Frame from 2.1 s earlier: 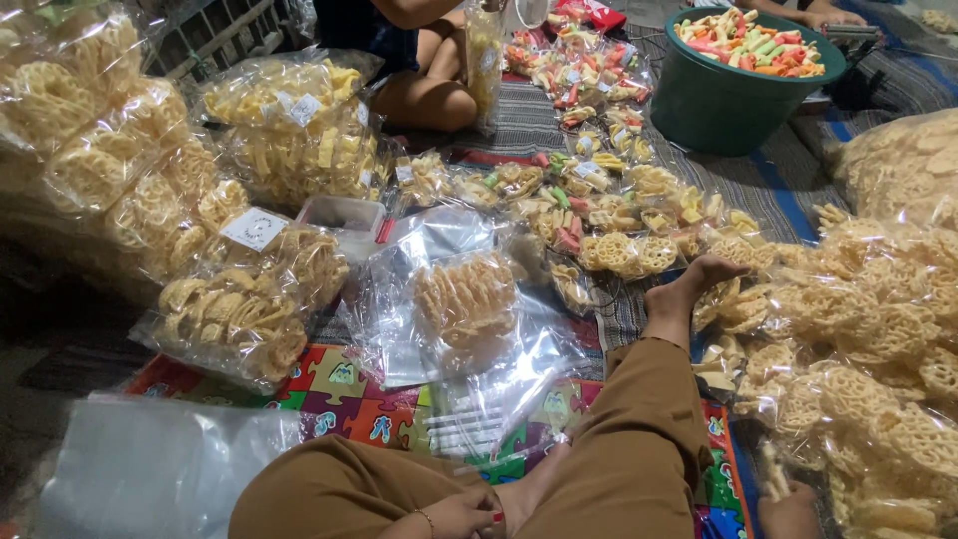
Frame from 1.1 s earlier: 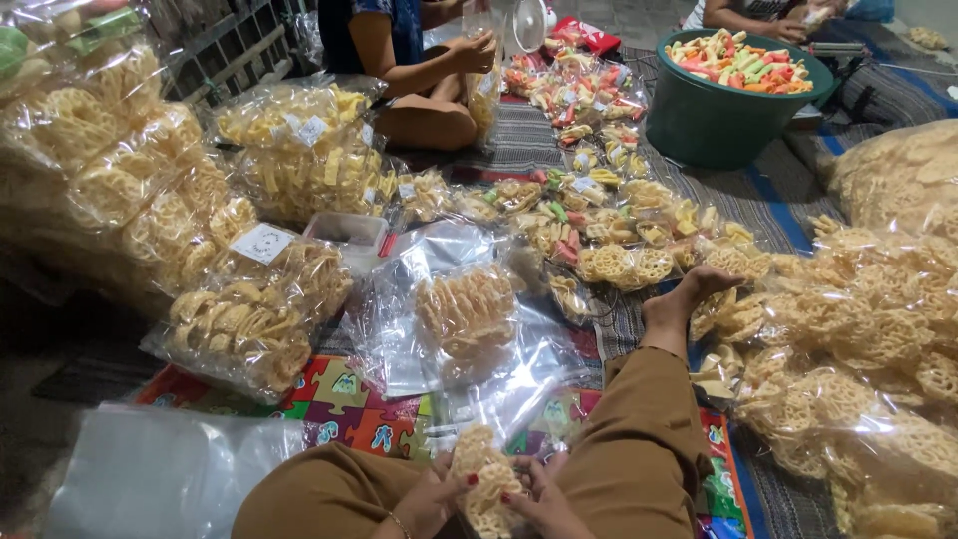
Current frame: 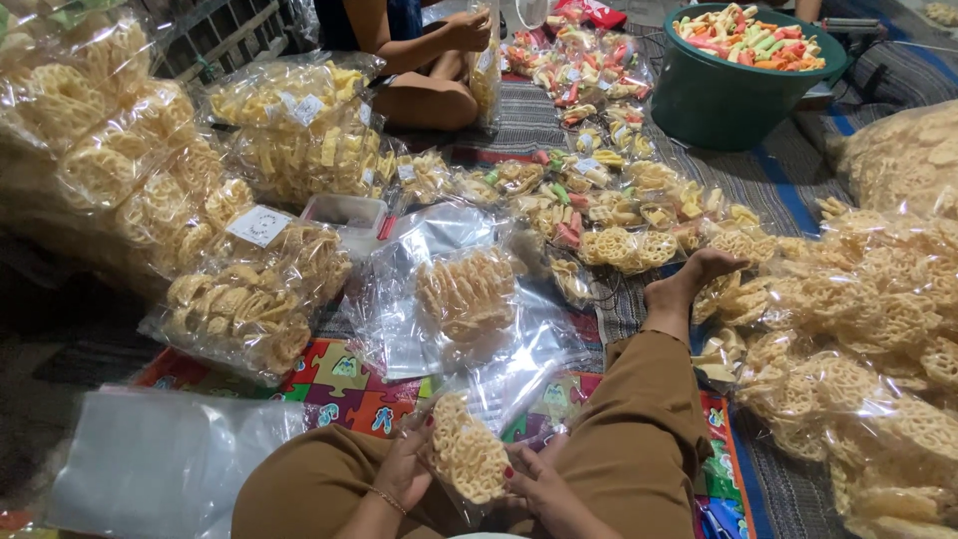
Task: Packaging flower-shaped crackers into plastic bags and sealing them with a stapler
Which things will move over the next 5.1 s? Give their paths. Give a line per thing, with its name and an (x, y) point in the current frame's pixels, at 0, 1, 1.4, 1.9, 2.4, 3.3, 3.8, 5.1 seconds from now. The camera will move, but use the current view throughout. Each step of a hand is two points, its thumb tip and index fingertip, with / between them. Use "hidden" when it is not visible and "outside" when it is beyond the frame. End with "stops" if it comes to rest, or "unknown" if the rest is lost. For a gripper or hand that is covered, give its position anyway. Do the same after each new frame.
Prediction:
small packet of flower crackers: (465, 449) (465, 459) (466, 459) (505, 410) (452, 415) (530, 440) (523, 383) (542, 350)
left hand: (436, 422)/(438, 399) (427, 416)/(426, 431) (425, 413)/(420, 432) (470, 436)/(478, 427) (453, 435)/(448, 432) (464, 445)/(507, 411) (483, 461)/(488, 459) (442, 410)/(439, 418)
right hand: (501, 471)/(495, 455) (508, 471)/(503, 447) (504, 472)/(497, 446) (531, 451)/(530, 419) (501, 483)/(512, 434) (563, 471)/(555, 449) (533, 428)/(530, 435) (534, 425)/(535, 414)

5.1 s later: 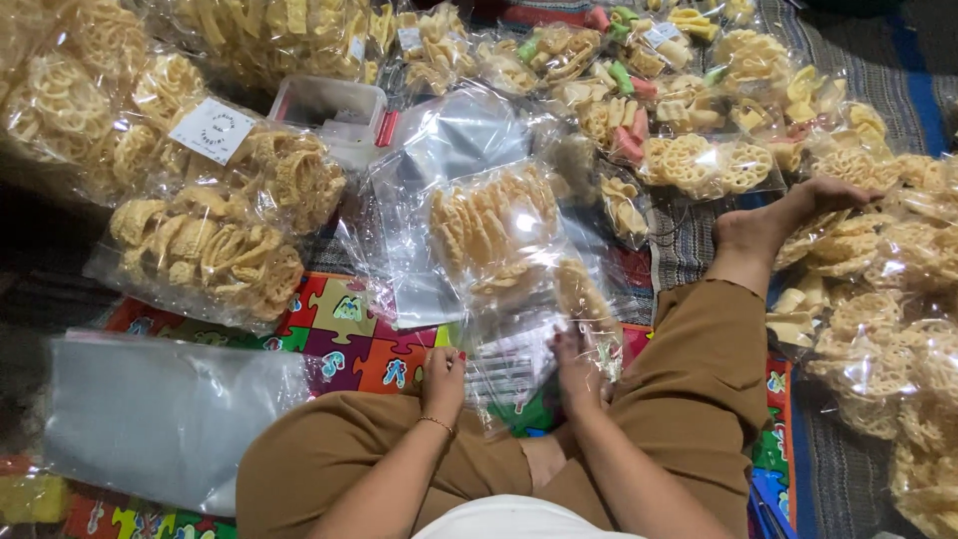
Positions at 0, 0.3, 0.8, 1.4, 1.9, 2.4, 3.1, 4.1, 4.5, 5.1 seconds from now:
small packet of flower crackers: hidden hidden hidden hidden hidden hidden hidden (944, 375) (638, 388) (557, 458)
left hand: (461, 358)/(457, 366) (461, 360)/(459, 369) (458, 359)/(460, 370) (462, 360)/(465, 365) (464, 358)/(467, 366) (463, 358)/(465, 360) (456, 339)/(457, 357) (442, 362)/(424, 347) (596, 446)/(574, 350) (526, 415)/(557, 410)
right hand: (561, 370)/(563, 357) (553, 343)/(561, 325) (542, 352)/(545, 332) (502, 343)/(506, 312) (493, 344)/(497, 304) (488, 322)/(499, 285) (492, 372)/(502, 326) (828, 365)/(857, 358) (686, 453)/(727, 409) (648, 477)/(643, 459)

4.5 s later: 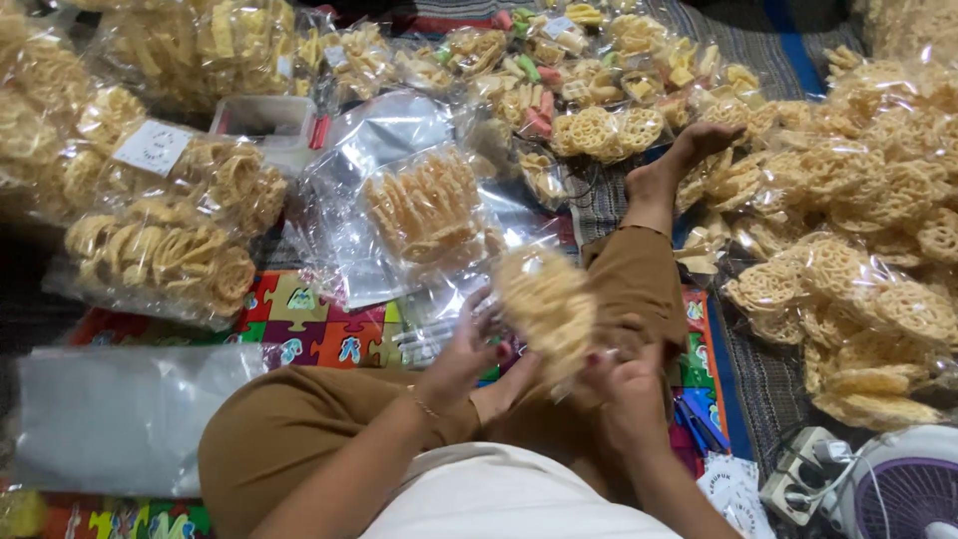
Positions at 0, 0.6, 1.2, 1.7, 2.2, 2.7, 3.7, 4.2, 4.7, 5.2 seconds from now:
small packet of flower crackers: (543, 307) (458, 350) (566, 327) (586, 384) (502, 340) (499, 270) stops
left hand: (500, 348)/(491, 288) (445, 339)/(462, 322) (453, 364)/(450, 344) (479, 388)/(477, 343) (451, 374)/(478, 339) (450, 391)/(481, 356) (408, 341)/(402, 346) (412, 332)/(403, 332) (409, 333)/(390, 325) (418, 338)/(401, 322)
right hand: (591, 357)/(626, 318) (548, 370)/(545, 358) (601, 364)/(618, 340) (641, 398)/(635, 387) (524, 359)/(530, 348) (508, 298)/(517, 303) (517, 309)/(525, 306) (528, 349)/(538, 340) (755, 301)/(748, 311) (753, 310)/(763, 305)

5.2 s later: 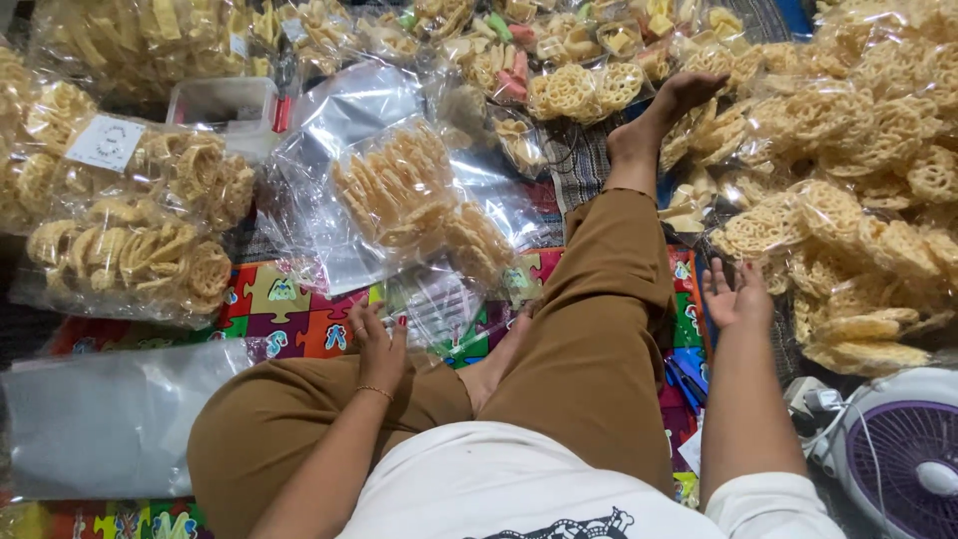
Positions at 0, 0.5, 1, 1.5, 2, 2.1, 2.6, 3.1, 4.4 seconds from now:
small packet of flower crackers: (760, 229) (484, 314) (439, 332) (614, 319) (494, 318) (477, 278) (469, 263) (474, 251) (469, 237)
left hand: (403, 319)/(385, 304) (477, 358)/(468, 306) (417, 335)/(430, 321) (471, 391)/(462, 343) (446, 358)/(457, 319) (446, 357)/(458, 325) (412, 315)/(408, 322) (411, 325)/(405, 329) (400, 325)/(398, 333)
right hand: (743, 264)/(753, 259) (551, 354)/(541, 313) (475, 395)/(456, 346) (643, 352)/(648, 321) (512, 340)/(518, 322) (484, 318)/(497, 297) (486, 300)/(500, 295) (499, 294)/(514, 287) (452, 286)/(450, 252)

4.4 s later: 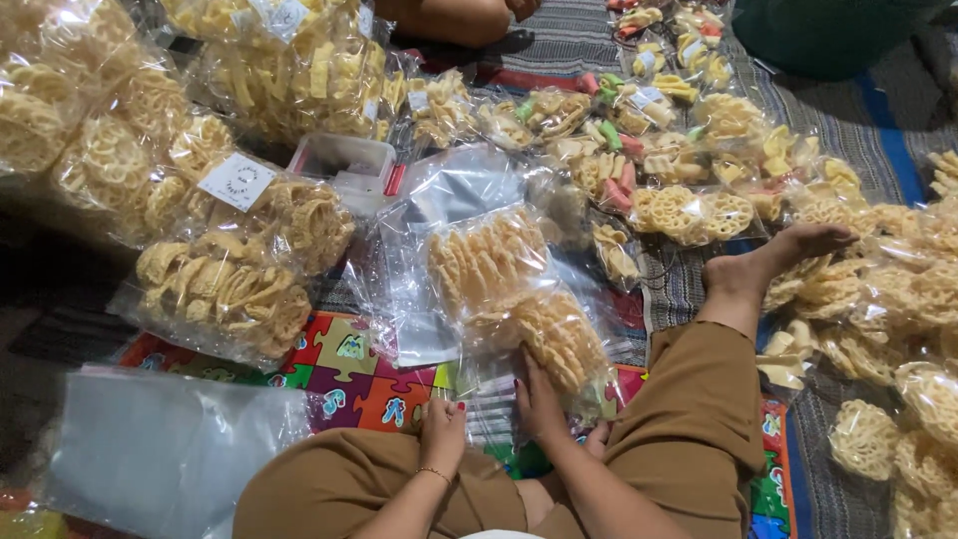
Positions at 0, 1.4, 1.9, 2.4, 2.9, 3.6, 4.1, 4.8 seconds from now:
large clear plastic bag of cracker packets: (509, 304) (511, 308) (510, 308) (513, 305) (510, 314) (517, 335) stops
small packet of flower crackers: hidden hidden hidden outside (821, 393) (538, 440) (518, 441) (671, 477)
left hand: (458, 411)/(454, 419) (469, 396)/(471, 404) (459, 398)/(459, 397) (460, 416)/(461, 412) (471, 422)/(467, 415) (521, 466)/(510, 412) (516, 473)/(516, 459) (530, 498)/(531, 438)
right hand: (519, 382)/(524, 346) (539, 465)/(530, 437) (701, 477)/(705, 437) (871, 457)/(913, 446) (801, 471)/(822, 452) (585, 472)/(604, 425) (615, 458)/(572, 429) (723, 533)/(723, 501)

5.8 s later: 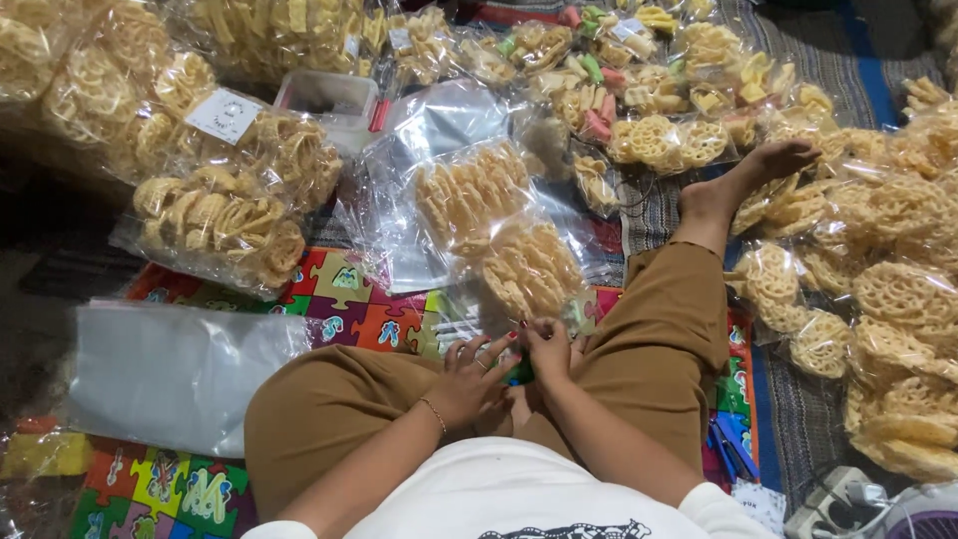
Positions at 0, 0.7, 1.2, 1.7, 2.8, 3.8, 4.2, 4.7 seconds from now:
small packet of flower crackers: (901, 347) (901, 347) (901, 347) (901, 347) (901, 347) (940, 348) (816, 366) (604, 312)
left hand: (501, 385)/(511, 356) (466, 321)/(462, 327) (444, 326)/(444, 331) (448, 318)/(446, 329) (436, 302)/(439, 315) (436, 308)/(437, 314) (439, 309)/(437, 311) (487, 336)/(489, 319)
right hand: (525, 327)/(537, 322) (494, 340)/(484, 297) (478, 313)/(481, 293) (481, 327)/(473, 286) (584, 370)/(568, 354) (848, 353)/(885, 341) (796, 388)/(810, 395) (615, 368)/(631, 356)

